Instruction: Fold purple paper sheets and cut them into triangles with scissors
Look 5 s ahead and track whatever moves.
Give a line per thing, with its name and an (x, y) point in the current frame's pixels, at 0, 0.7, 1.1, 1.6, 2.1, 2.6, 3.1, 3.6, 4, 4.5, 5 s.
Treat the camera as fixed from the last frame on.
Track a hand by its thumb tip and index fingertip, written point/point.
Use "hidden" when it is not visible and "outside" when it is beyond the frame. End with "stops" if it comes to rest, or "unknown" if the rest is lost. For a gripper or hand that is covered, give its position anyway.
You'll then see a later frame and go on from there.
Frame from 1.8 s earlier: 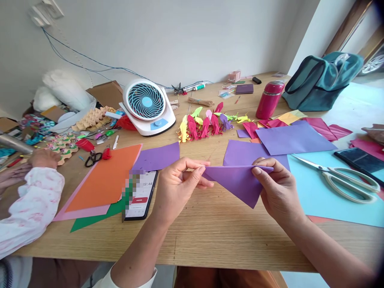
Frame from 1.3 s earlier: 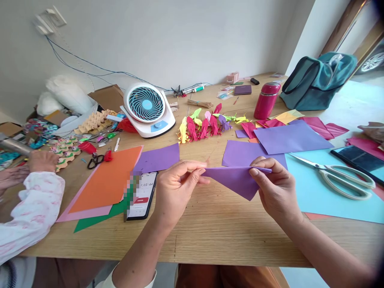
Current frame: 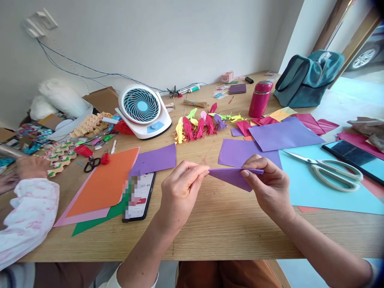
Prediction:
folded purple paper sheet: (235, 177) (237, 178) (236, 179) (235, 180) (232, 181) (232, 181) (233, 181) (236, 182) (236, 183) (237, 187) (233, 189)
left hand: (203, 171)/(212, 170) (209, 172)/(219, 171) (214, 172)/(224, 173) (217, 172)/(224, 173) (218, 172)/(225, 174) (222, 173)/(229, 174) (225, 173)/(232, 177) (230, 174)/(236, 176) (232, 172)/(236, 177) (234, 174)/(242, 176) (224, 172)/(228, 177)
right hand: (242, 170)/(244, 174) (241, 171)/(244, 175) (240, 171)/(241, 170) (238, 172)/(238, 172) (237, 174)/(237, 171) (235, 175)/(237, 173) (236, 175)/(236, 173) (237, 174)/(239, 175) (236, 174)/(239, 176) (235, 176)/(238, 179) (234, 176)/(235, 179)

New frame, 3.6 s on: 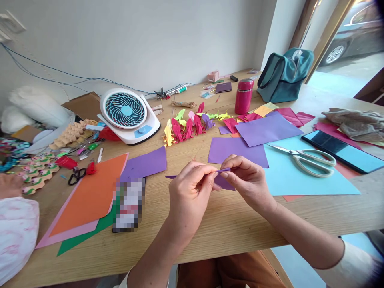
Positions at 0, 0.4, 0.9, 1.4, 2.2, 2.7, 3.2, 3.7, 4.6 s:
folded purple paper sheet: (220, 180) (220, 181) (222, 185) (218, 188) (215, 229) (218, 227) (218, 224) (217, 225) (221, 221)
left hand: (214, 173)/(219, 175) (215, 171)/(219, 175) (217, 173)/(225, 174) (208, 172)/(213, 176) (205, 193)/(208, 195) (226, 230)/(228, 209) (218, 211)/(212, 188) (213, 206)/(210, 185) (224, 205)/(213, 182)
right hand: (221, 173)/(223, 173) (221, 172)/(224, 174) (219, 174)/(223, 178) (218, 174)/(221, 177) (246, 222)/(240, 207) (238, 233)/(227, 219) (239, 232)/(229, 217) (226, 210)/(214, 208) (251, 250)/(234, 220)

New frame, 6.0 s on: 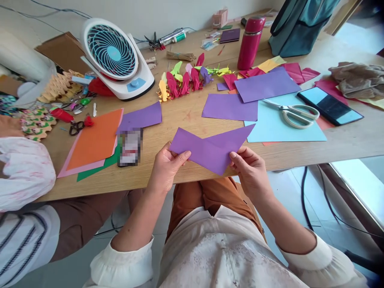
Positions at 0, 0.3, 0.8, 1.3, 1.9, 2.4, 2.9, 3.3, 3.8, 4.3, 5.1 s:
folded purple paper sheet: (213, 150) (212, 154) (209, 156) (212, 170) (204, 184) (207, 183) (225, 149) (190, 142) (178, 135) (189, 140) (186, 133)
large white-handled scissors: (292, 112) (292, 112) (292, 112) (292, 112) (292, 112) (292, 112) (292, 112) (292, 112) (292, 112) (287, 111) (274, 155)
left hand: (193, 151)/(185, 147) (177, 135)/(175, 148) (174, 125)/(171, 143) (210, 150)/(208, 156) (198, 171)/(198, 179) (189, 173)/(186, 183) (165, 155)/(165, 172) (201, 165)/(202, 151) (193, 137)/(188, 135) (195, 143)/(202, 138) (193, 141)/(169, 124)
right hand: (231, 153)/(231, 157) (223, 164)/(226, 166) (232, 167)/(230, 164) (211, 163)/(220, 171) (211, 166)/(215, 171) (225, 163)/(229, 173) (252, 143)/(249, 149) (217, 154)/(217, 160) (281, 116)/(279, 111) (288, 114)/(292, 108) (272, 161)/(266, 158)

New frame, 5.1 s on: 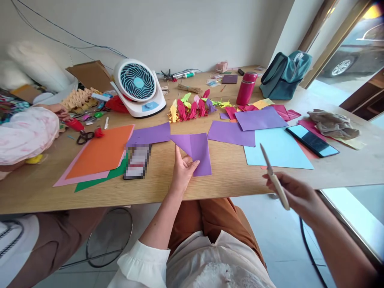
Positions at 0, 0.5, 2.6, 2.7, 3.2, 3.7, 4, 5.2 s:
folded purple paper sheet: (195, 152) (196, 153) (203, 161) (203, 162) (198, 161) (203, 163) (201, 162) (197, 163)
large white-handled scissors: (274, 178) (234, 207) (227, 205) (227, 206) (226, 210) (226, 210) (225, 212) (228, 213)
left hand: (202, 159)/(179, 143) (195, 158)/(189, 148) (211, 168)/(208, 167) (209, 168)/(207, 167) (205, 168)/(201, 166) (209, 173)/(208, 171) (209, 173)/(206, 168) (208, 173)/(204, 171)
right hand: (272, 183)/(266, 180) (235, 212)/(223, 217) (230, 208)/(210, 211) (231, 209)/(211, 210) (227, 215)/(211, 221) (226, 216)/(212, 221) (225, 219)/(220, 230) (228, 216)/(218, 227)

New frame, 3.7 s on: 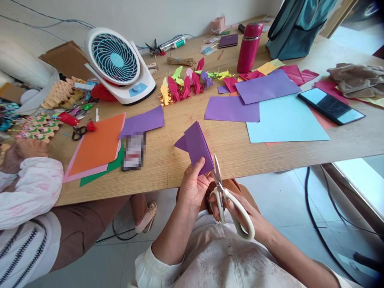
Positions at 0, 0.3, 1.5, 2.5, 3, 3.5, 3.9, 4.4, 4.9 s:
folded purple paper sheet: (197, 147) (195, 146) (191, 148) (189, 147) stops
left hand: (206, 157)/(204, 155) (205, 157)/(202, 152) (204, 157)/(200, 156) (200, 156)/(197, 156) (200, 158)/(196, 155) (200, 158)/(196, 156) (198, 156)/(196, 156) stops
right hand: (224, 202)/(211, 205) (224, 204)/(220, 214) (227, 201)/(218, 210) (228, 203)/(218, 210) (230, 203)/(218, 209) (230, 203)/(222, 212) (230, 202)/(222, 212) (228, 201)/(226, 217) (228, 201)/(220, 212)

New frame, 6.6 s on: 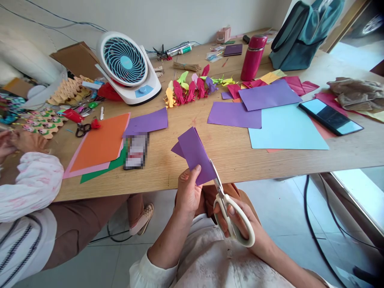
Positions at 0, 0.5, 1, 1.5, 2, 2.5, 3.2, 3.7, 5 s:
folded purple paper sheet: (195, 154) (196, 156) (197, 160) (197, 162) (197, 164) (197, 166) (199, 167) (200, 169) (196, 172)
large white-handled scissors: (224, 200) (223, 200) (221, 198) (220, 198) (219, 199) (220, 199) (220, 198) (220, 198) (233, 155)
left hand: (200, 164)/(203, 164) (200, 166)/(205, 167) (201, 170)/(205, 174) (201, 174)/(204, 173) (201, 177)/(205, 179) (201, 178)/(205, 181) (204, 181)/(208, 191) (205, 182)/(209, 194) (159, 148)/(188, 160)
right hand: (227, 206)/(215, 213) (227, 205)/(214, 214) (226, 201)/(210, 210) (225, 202)/(209, 211) (223, 201)/(211, 213) (223, 201)/(216, 218) (224, 201)/(209, 212) (224, 200)/(210, 212) (221, 169)/(227, 164)

